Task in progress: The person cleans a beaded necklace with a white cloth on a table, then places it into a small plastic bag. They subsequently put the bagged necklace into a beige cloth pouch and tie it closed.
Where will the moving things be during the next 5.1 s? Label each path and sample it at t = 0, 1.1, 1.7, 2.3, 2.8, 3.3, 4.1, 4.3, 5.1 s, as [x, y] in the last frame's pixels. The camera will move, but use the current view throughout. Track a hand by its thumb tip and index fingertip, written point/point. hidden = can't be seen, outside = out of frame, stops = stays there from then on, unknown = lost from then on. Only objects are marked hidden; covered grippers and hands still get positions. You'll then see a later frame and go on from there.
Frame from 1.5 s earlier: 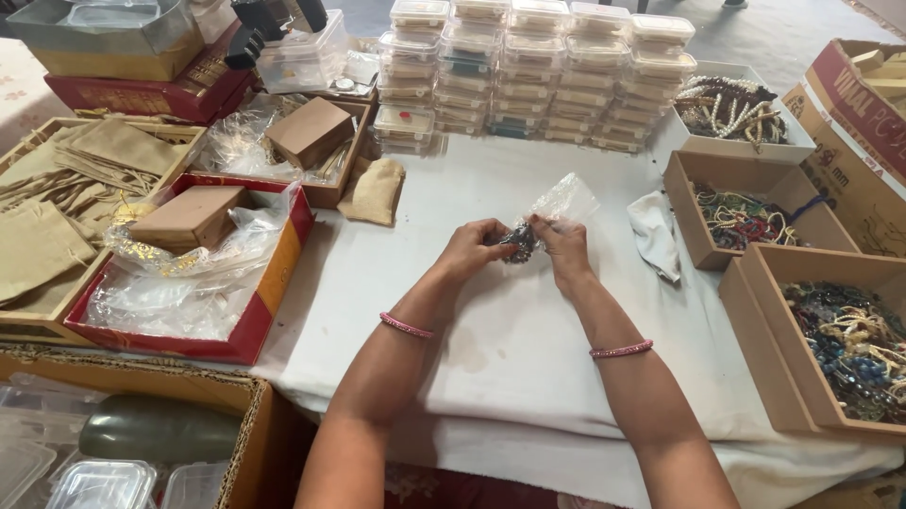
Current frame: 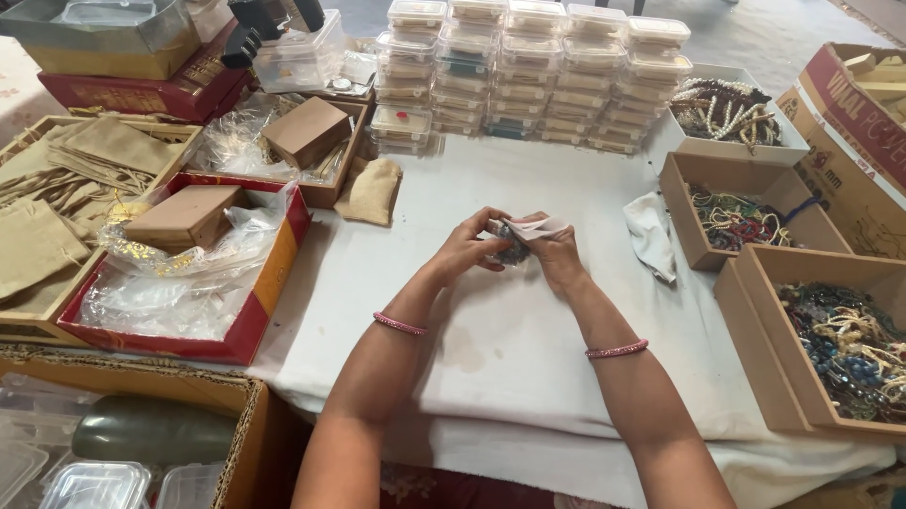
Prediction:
dark beaded necklace: [511, 247] hidden [494, 238] [498, 241] [507, 244] [507, 248] [494, 241] [503, 240] hidden
small clear plastic bag: [534, 232] [517, 241] [499, 233] [502, 234] [507, 241] [509, 242] [499, 241] [505, 239] [520, 253]
left hand: [508, 241]/[511, 221] [496, 237]/[509, 222] [484, 221]/[485, 224] [495, 226]/[493, 224] [498, 231]/[500, 227] [502, 236]/[502, 231] [480, 221]/[492, 225] [504, 250]/[501, 233] [517, 251]/[512, 241]
right hand: [518, 233]/[515, 224] [519, 240]/[509, 227] [505, 242]/[499, 229] [517, 227]/[503, 230] [517, 231]/[506, 226] [518, 234]/[515, 230] [504, 249]/[506, 232] [514, 244]/[512, 232] [510, 255]/[507, 225]

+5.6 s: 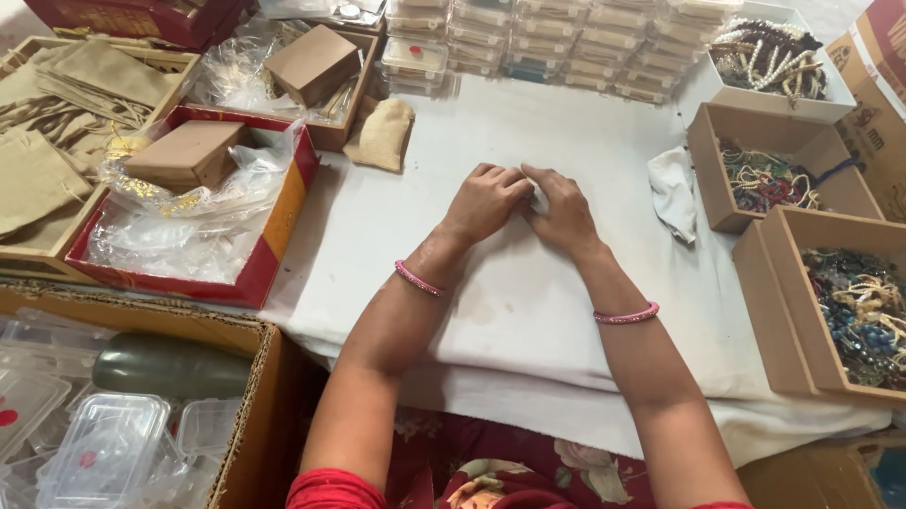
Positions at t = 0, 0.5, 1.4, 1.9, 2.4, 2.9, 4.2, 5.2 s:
dark beaded necklace: hidden hidden [518, 177] [523, 187] [520, 187] [569, 172] [571, 177] [576, 176]
small clear plastic bag: [534, 192] [525, 188] [522, 175] [526, 186] [522, 185] [568, 171] [570, 176] [574, 177]
beige cloth drawstring pouch: [31, 180] [31, 180] [31, 180] [31, 180] [31, 180] [31, 180] outside outside
left hand: [522, 198]/[527, 189] [526, 193]/[523, 170] [523, 195]/[514, 171] [526, 205]/[519, 181] [530, 204]/[517, 179] [281, 100]/[276, 71] [77, 174]/[60, 145] outside
right hand: [520, 204]/[524, 167] [526, 196]/[521, 159] [534, 181]/[525, 171] [541, 182]/[528, 180] [542, 178]/[528, 179] [587, 158]/[578, 156] [586, 162]/[580, 163] [589, 161]/[583, 163]

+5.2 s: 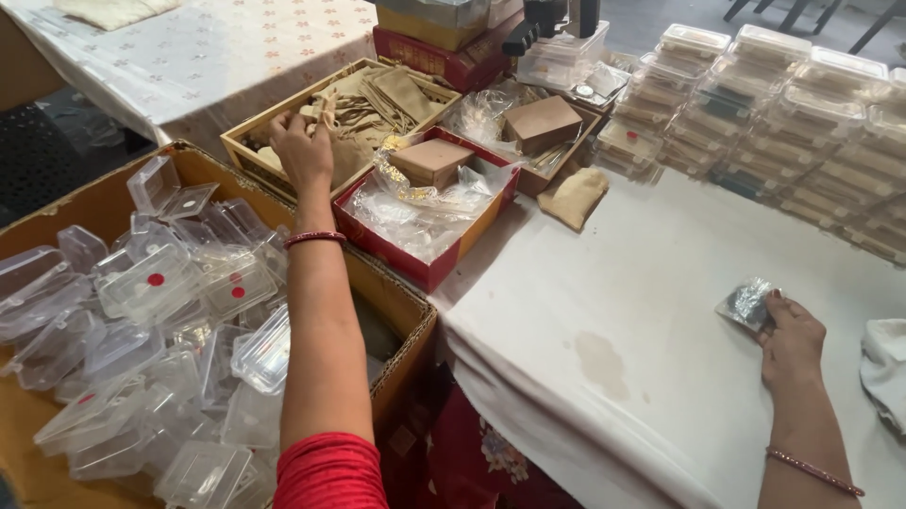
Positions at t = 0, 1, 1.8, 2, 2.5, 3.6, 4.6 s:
dark beaded necklace: [750, 304] [732, 297] [722, 283] [690, 279] [676, 283] hidden hidden
small clear plastic bag: [747, 304] [731, 295] [724, 280] [691, 276] [677, 282] hidden hidden
beige cloth drawstring pouch: [311, 130] [639, 229] [667, 252] [663, 244] [674, 252] [678, 252] [702, 273]
left hand: [324, 118]/[317, 124] [645, 182]/[647, 188] [680, 283]/[663, 271] [674, 283]/[668, 271] [674, 288]/[687, 270] [676, 297]/[692, 286] [671, 278]/[662, 270]
right hand: [773, 295]/[765, 294] [753, 286]/[745, 282] [743, 276]/[738, 270] [695, 280]/[701, 267] [683, 296]/[682, 277] [696, 300]/[695, 269] [662, 308]/[676, 294]

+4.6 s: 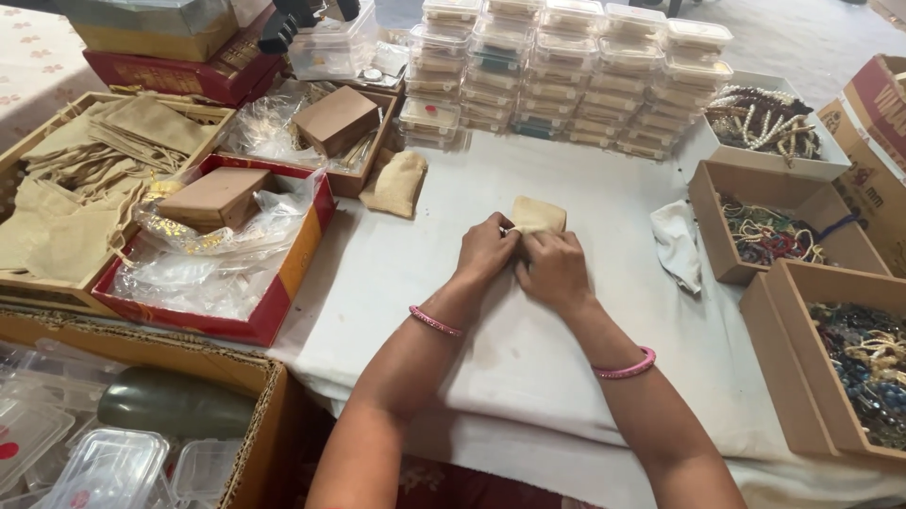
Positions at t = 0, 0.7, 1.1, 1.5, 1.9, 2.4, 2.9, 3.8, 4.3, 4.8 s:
beige cloth drawstring pouch: [537, 221] [538, 227] [538, 228] [532, 238] [533, 238] [534, 236] stops
left hand: [516, 231]/[507, 227] [519, 235]/[515, 234] [517, 241]/[511, 237] [509, 232]/[499, 232] [519, 246]/[499, 251] [512, 248]/[502, 238] [516, 266]/[515, 249] [525, 264]/[516, 256] [526, 253]/[535, 245] [521, 271]/[545, 208]
right hand: [518, 262]/[524, 246] [500, 274]/[517, 238] [517, 262]/[524, 250] [548, 244]/[561, 234] [551, 268]/[553, 260] [563, 253]/[551, 255] [566, 254]/[558, 248] [560, 252]/[556, 245] [552, 262]/[546, 257] [537, 274]/[531, 260]

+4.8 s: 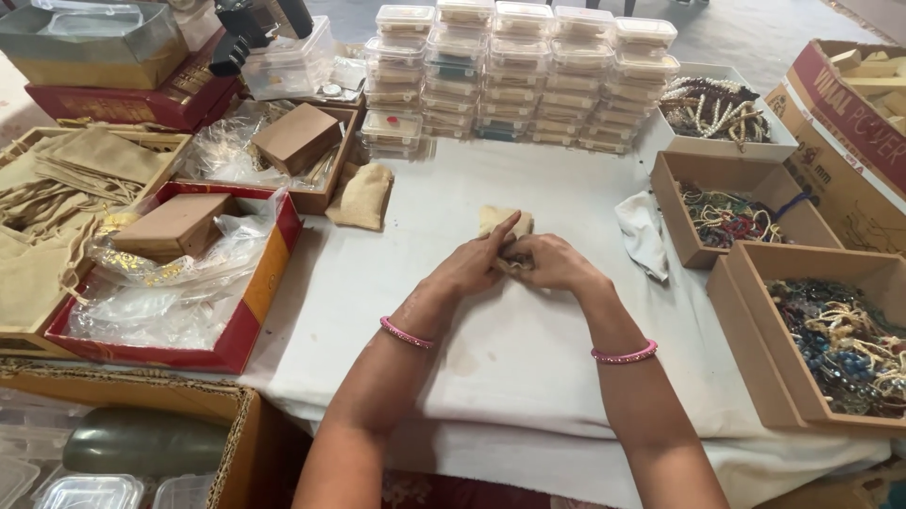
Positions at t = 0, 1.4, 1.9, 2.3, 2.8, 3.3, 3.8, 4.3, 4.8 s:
beige cloth drawstring pouch: [505, 230] [500, 236] [502, 250] [507, 249] [504, 245] [506, 250] [511, 242] [508, 234] [508, 233]
left hand: [497, 272]/[516, 207] [496, 257]/[490, 248] [495, 231]/[489, 230] [491, 236]/[486, 230] [505, 241]/[497, 232] [508, 246]/[502, 241] [506, 248]/[510, 209] [512, 224]/[502, 222] [508, 225]/[505, 219]
right hand: [513, 274]/[506, 260] [518, 252]/[514, 251] [516, 241]/[502, 230] [507, 244]/[503, 221] [510, 245]/[516, 236] [510, 234]/[519, 228] [503, 239]/[507, 227] [543, 206]/[524, 196] [512, 226]/[514, 216]

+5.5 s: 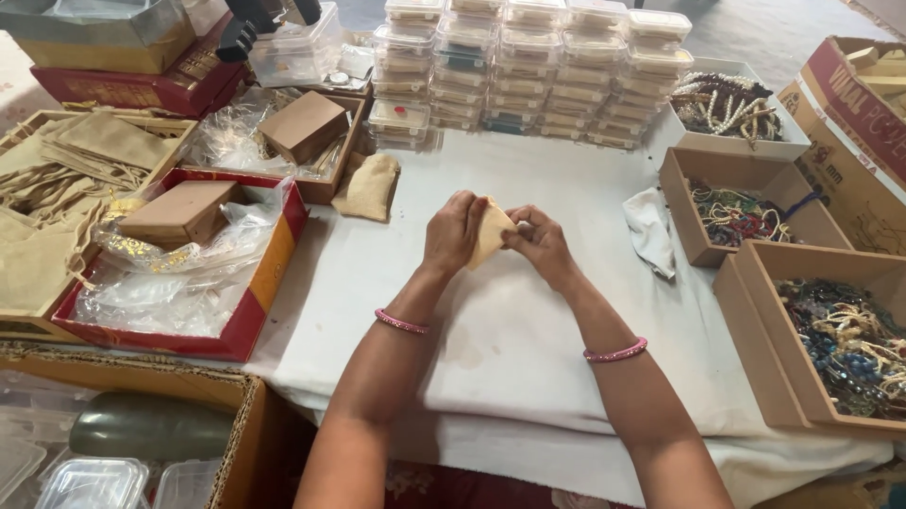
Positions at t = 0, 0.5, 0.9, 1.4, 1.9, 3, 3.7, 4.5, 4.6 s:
beige cloth drawstring pouch: [488, 233] [491, 243] [495, 249] [495, 236] [493, 232] [509, 224] [505, 231] [500, 234] [498, 236]
left hand: [483, 196]/[479, 207] [498, 211]/[483, 222] [502, 213]/[490, 220] [499, 240]/[491, 228] [492, 225]/[486, 211] [480, 211]/[481, 206] [499, 232]/[503, 206] [500, 223]/[493, 192] [499, 223]/[496, 193]
right hand: [504, 235]/[508, 226] [498, 249]/[505, 240] [500, 229]/[493, 229] [508, 232]/[506, 228] [502, 241]/[498, 212] [519, 220]/[519, 211] [514, 228]/[513, 218] [509, 229]/[506, 223] [506, 231]/[504, 224]

